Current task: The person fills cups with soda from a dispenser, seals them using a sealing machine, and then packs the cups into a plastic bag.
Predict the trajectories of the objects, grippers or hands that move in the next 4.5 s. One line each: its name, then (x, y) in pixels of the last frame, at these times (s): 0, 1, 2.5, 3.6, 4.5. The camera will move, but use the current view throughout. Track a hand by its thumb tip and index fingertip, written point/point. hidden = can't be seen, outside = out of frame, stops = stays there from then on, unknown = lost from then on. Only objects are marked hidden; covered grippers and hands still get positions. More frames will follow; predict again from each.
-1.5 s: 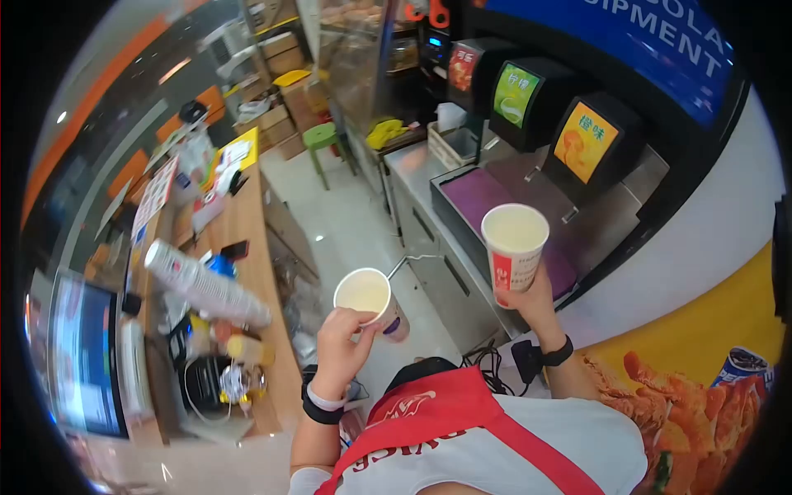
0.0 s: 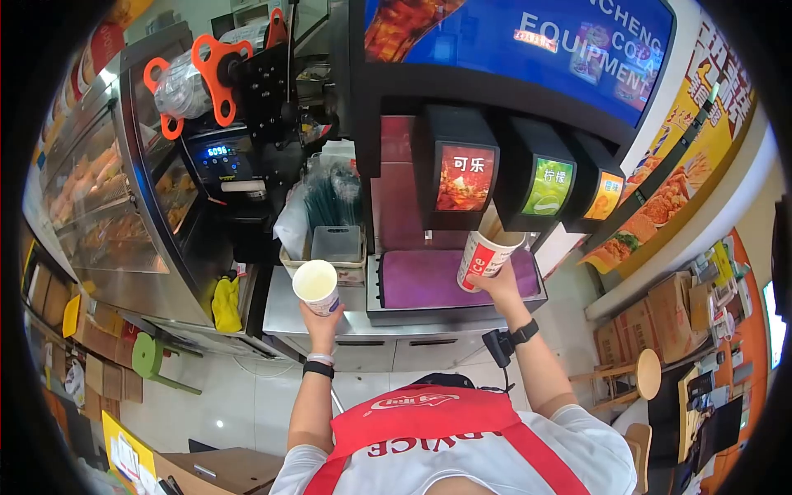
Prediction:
white paper cup with blue logo: (317, 288) (321, 288) (319, 289) (319, 288) (347, 295)
left hand: (343, 306)/(310, 290) (345, 308)/(320, 297) (344, 308)/(324, 296) (344, 309)/(322, 296) (372, 324)/(353, 304)

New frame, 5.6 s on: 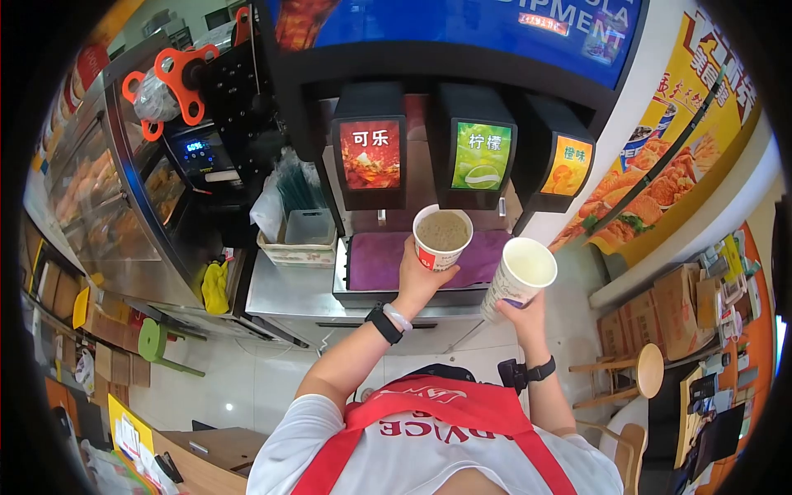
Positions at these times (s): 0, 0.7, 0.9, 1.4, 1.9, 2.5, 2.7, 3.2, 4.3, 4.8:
white paper cup with red print: (441, 238) (286, 274) (288, 276) (302, 271) stops
white paper cup with blue logo: (520, 277) (450, 231) (450, 231) (449, 239) (448, 236) (449, 240) (450, 242) (452, 243) (454, 236) (454, 235)
left hand: (457, 267)/(424, 234) (314, 291)/(285, 271) (313, 292)/(282, 274) (323, 296)/(299, 279) (323, 296)/(303, 281) (323, 297)/(304, 280) (322, 297)/(304, 279) (322, 297)/(304, 280) (322, 297)/(305, 281) (319, 292)/(295, 275)
right hand: (497, 302)/(523, 273) (431, 251)/(453, 218) (431, 253)/(451, 221) (430, 259)/(452, 228) (431, 257)/(452, 227) (429, 260)/(453, 228) (429, 262)/(454, 230) (427, 270)/(454, 239) (426, 263)/(452, 232) (427, 264)/(452, 233)

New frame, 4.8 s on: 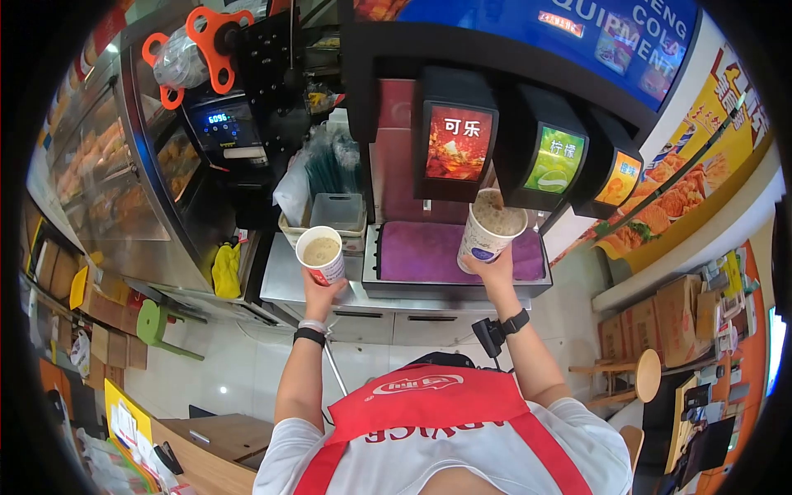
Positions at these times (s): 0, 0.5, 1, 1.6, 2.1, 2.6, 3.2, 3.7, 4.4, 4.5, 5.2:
white paper cup with red print: (322, 256) (308, 259) (463, 243) (499, 222) (496, 226) (491, 221) (424, 245) (339, 254) (334, 251) (332, 247) (319, 250)
white paper cup with blue logo: (491, 230) (491, 231) (524, 245) (562, 269) (554, 267) (546, 264) (495, 229) (493, 232) (505, 247) (504, 253) (493, 271)
left hand: (345, 280)/(319, 261) (339, 289)/(321, 261) (469, 285)/(453, 236) (505, 250)/(483, 209) (502, 262)/(482, 219) (496, 257)/(475, 217) (438, 288)/(412, 241) (367, 288)/(342, 255) (357, 271)/(330, 252) (356, 269)/(330, 249) (348, 275)/(317, 254)
right hand: (464, 257)/(489, 228) (467, 262)/(490, 229) (498, 278)/(518, 244) (536, 296)/(556, 269) (528, 295)/(547, 267) (521, 294)/(540, 266) (475, 260)/(491, 223) (470, 265)/(488, 228) (480, 281)/(498, 247) (481, 287)/(495, 251) (477, 316)/(478, 279)

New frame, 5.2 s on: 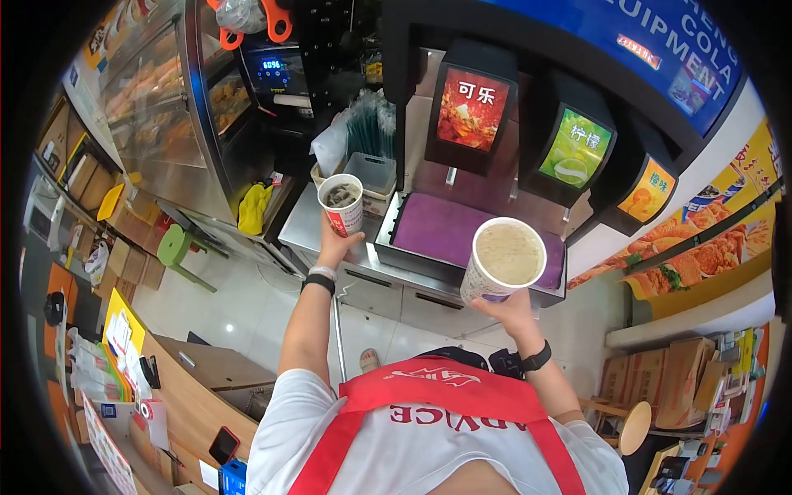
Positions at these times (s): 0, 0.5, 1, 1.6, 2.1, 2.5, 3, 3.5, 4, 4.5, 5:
white paper cup with blue logo: (502, 262) (404, 261) (263, 247) (263, 224) (296, 211) (307, 196) (310, 197) (318, 226) (463, 249) (499, 222) (495, 234)
left hand: (365, 235)/(340, 208) (408, 309)/(387, 249) (268, 280)/(255, 233) (280, 255)/(273, 217) (299, 235)/(296, 204) (301, 221)/(307, 189) (304, 221)/(309, 192) (301, 260)/(328, 216) (339, 272)/(365, 232) (329, 251)/(339, 242) (324, 247)/(332, 239)
right hand: (474, 303)/(485, 267) (389, 308)/(395, 261) (249, 281)/(266, 209) (245, 247)/(257, 190) (327, 219)/(351, 187) (320, 208)/(352, 176) (320, 203)/(352, 171) (281, 240)/(326, 209) (425, 252)/(479, 247) (483, 209)/(528, 208) (478, 223)/(521, 223)

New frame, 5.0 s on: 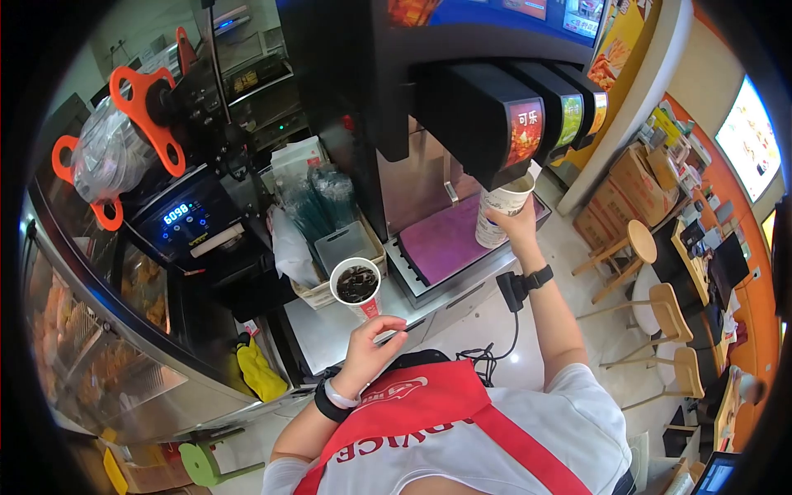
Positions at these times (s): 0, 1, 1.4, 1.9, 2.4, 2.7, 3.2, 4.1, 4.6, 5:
white paper cup with red print: (358, 288) (358, 288) (358, 288) (358, 288) (358, 288) (358, 288) (355, 289) (352, 290) (371, 273) (355, 273)
white paper cup with blue logo: (502, 209) (501, 208) (504, 214) (432, 279) (335, 332) (323, 324) (321, 307) (320, 306) (336, 297) (359, 296)
left hand: (404, 336)/(403, 324) (397, 338)/(396, 328) (397, 341)/(397, 330) (402, 351)/(376, 305) (352, 361)/(315, 325) (336, 351)/(304, 325) (336, 331)/(302, 305) (330, 332)/(297, 302) (345, 326)/(317, 295) (310, 314)/(295, 295)
right hand: (487, 212)/(509, 187) (486, 212)/(509, 185) (489, 219)/(509, 191) (409, 328)/(411, 274) (330, 375)/(320, 310) (356, 318)/(358, 255) (360, 315)/(361, 253) (352, 306)/(348, 253) (373, 285)/(371, 235) (362, 293)/(349, 214)

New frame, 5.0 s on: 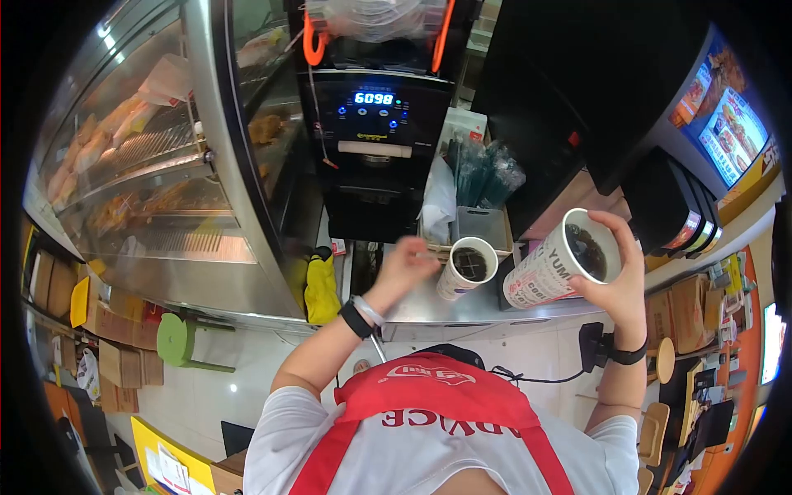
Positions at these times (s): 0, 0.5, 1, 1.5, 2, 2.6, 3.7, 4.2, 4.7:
white paper cup with red print: (563, 261) (414, 183) (355, 163) (359, 200) (365, 186) hidden hidden hidden hidden
black sliding tray of the cup sealer: (370, 205) (364, 201) (362, 232) (362, 232) (365, 213) (374, 196) stops
cup sealer lever with black grip: hidden hidden hidden hidden hidden (510, 10) outside (490, 151) hidden
left hand: (438, 268)/(423, 242) (349, 242)/(352, 243) (336, 272)/(346, 274) (342, 272)/(357, 285) (347, 252)/(357, 272) (362, 178)/(368, 195) (364, 180)/(361, 187) stops
right hand: (574, 279)/(593, 218) (414, 183)/(439, 117) (342, 162)/(370, 117) (355, 217)/(372, 168) (512, 5)/outside outside outside (515, 200)/(503, 205) unknown

